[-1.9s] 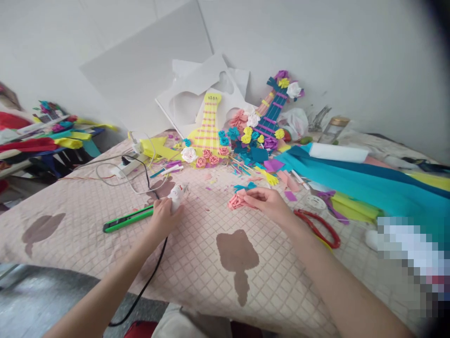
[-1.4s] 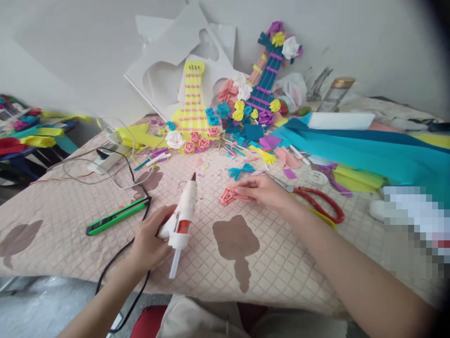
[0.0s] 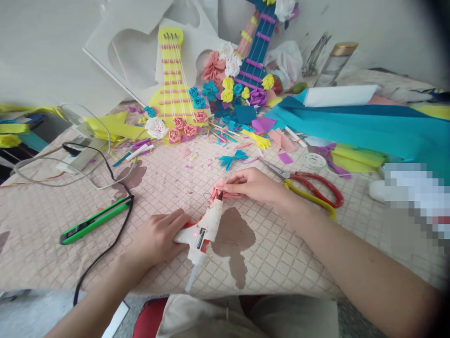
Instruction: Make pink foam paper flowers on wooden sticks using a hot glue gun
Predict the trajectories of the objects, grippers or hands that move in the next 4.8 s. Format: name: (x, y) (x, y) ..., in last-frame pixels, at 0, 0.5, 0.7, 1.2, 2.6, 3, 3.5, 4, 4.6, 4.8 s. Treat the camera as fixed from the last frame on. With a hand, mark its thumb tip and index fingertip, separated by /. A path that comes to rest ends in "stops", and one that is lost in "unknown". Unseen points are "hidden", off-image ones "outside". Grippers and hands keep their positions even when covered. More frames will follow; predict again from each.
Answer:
white hot glue gun: (203, 232) (203, 231) (203, 231) (203, 231) (201, 229) (201, 229) (200, 229) (190, 229) (143, 176) (140, 176)
left hand: (177, 233)/(188, 227) (177, 232)/(189, 228) (178, 232)/(188, 228) (180, 232)/(187, 230) (182, 229)/(184, 232) (185, 229)/(186, 231) (186, 228)/(189, 226) (179, 227)/(186, 221) (156, 181)/(148, 196) (153, 182)/(148, 198)
right hand: (220, 189)/(222, 193) (220, 189)/(223, 193) (220, 189)/(223, 194) (220, 189)/(222, 192) (221, 189)/(223, 191) (221, 189)/(222, 191) (222, 189)/(223, 189) (223, 184)/(224, 183) stops

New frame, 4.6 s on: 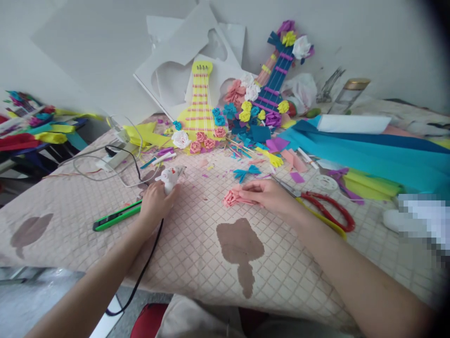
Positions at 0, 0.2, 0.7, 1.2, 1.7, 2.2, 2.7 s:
left hand: (177, 185)/(169, 197) (175, 186)/(168, 199) (193, 213)/(193, 195) (237, 207)/(236, 205) (236, 205)/(238, 203) (236, 204)/(238, 200) (236, 203)/(239, 199)
right hand: (238, 194)/(236, 192) (238, 194)/(235, 193) (236, 195)/(235, 195) (237, 195)/(233, 195) (235, 198)/(234, 198) (235, 200)/(234, 198) (235, 202)/(235, 200)

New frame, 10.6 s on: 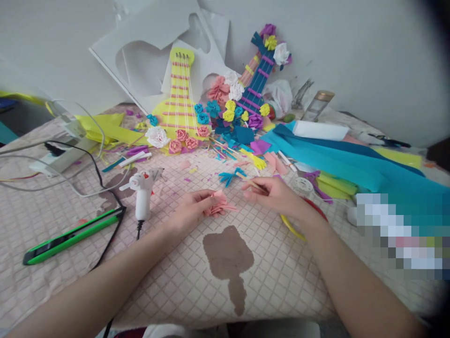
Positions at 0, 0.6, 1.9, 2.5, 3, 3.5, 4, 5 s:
pink foam paper flower: (217, 204) (224, 212) (224, 215) (223, 209) (221, 215) stops
wooden stick: (252, 185) (238, 195) (233, 198) (235, 197) (231, 198) (226, 202) (225, 202) (227, 205)
left hand: (224, 199)/(225, 202) (234, 224)/(232, 215) (226, 209)/(229, 209) (222, 206)/(222, 207) (224, 204)/(220, 213) (227, 210)/(227, 213) (223, 205)/(225, 206) (224, 205)/(227, 207)
right hand: (243, 197)/(241, 195) (228, 206)/(231, 213) (225, 207)/(227, 212) (225, 207)/(229, 212) (227, 207)/(227, 213) (225, 210)/(229, 216) (232, 203)/(231, 210) (234, 206)/(231, 209)

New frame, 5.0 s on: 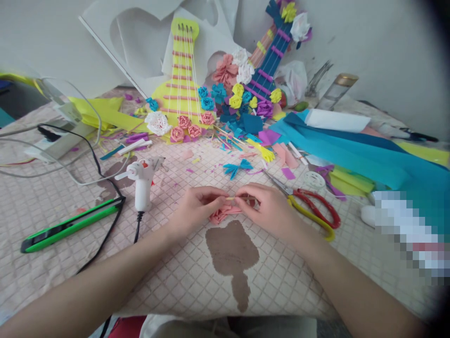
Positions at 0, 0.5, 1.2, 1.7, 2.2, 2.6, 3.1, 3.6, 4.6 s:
pink foam paper flower: (224, 211) (229, 218) (223, 210) (223, 206) (222, 202) (231, 202) (227, 201) (226, 204) (223, 211)
wooden stick: (233, 198) (233, 198) (233, 197) (239, 187) (239, 197) (248, 187) (248, 185) (230, 196) (231, 200)
left hand: (229, 199)/(232, 200) (233, 206)/(237, 200) (224, 192)/(231, 195) (207, 183)/(213, 194) (224, 210)/(220, 188) (228, 216)/(230, 186) (234, 217)/(234, 202) (233, 216)/(235, 197) (228, 197)/(224, 216)
right hand: (240, 200)/(237, 203) (243, 199)/(239, 203) (241, 197)/(238, 202) (245, 190)/(241, 195) (233, 203)/(231, 201) (237, 196)/(234, 197) (250, 183)/(245, 195) (241, 198)/(234, 198) (236, 202)/(233, 204)

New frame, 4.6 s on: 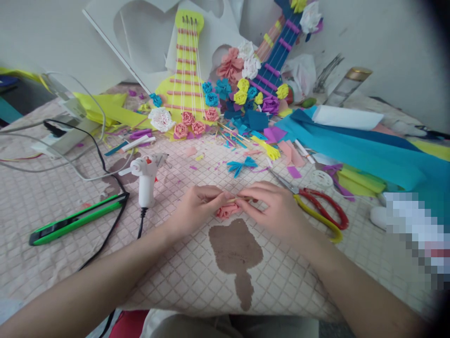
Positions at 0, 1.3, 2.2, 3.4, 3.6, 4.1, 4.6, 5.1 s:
left hand: (232, 195)/(227, 214) (229, 200)/(232, 189) (230, 200)/(233, 194) (230, 209)/(239, 197) (228, 209)/(240, 196) (238, 211)/(241, 196) (236, 203)/(240, 200) (233, 201)/(236, 203)

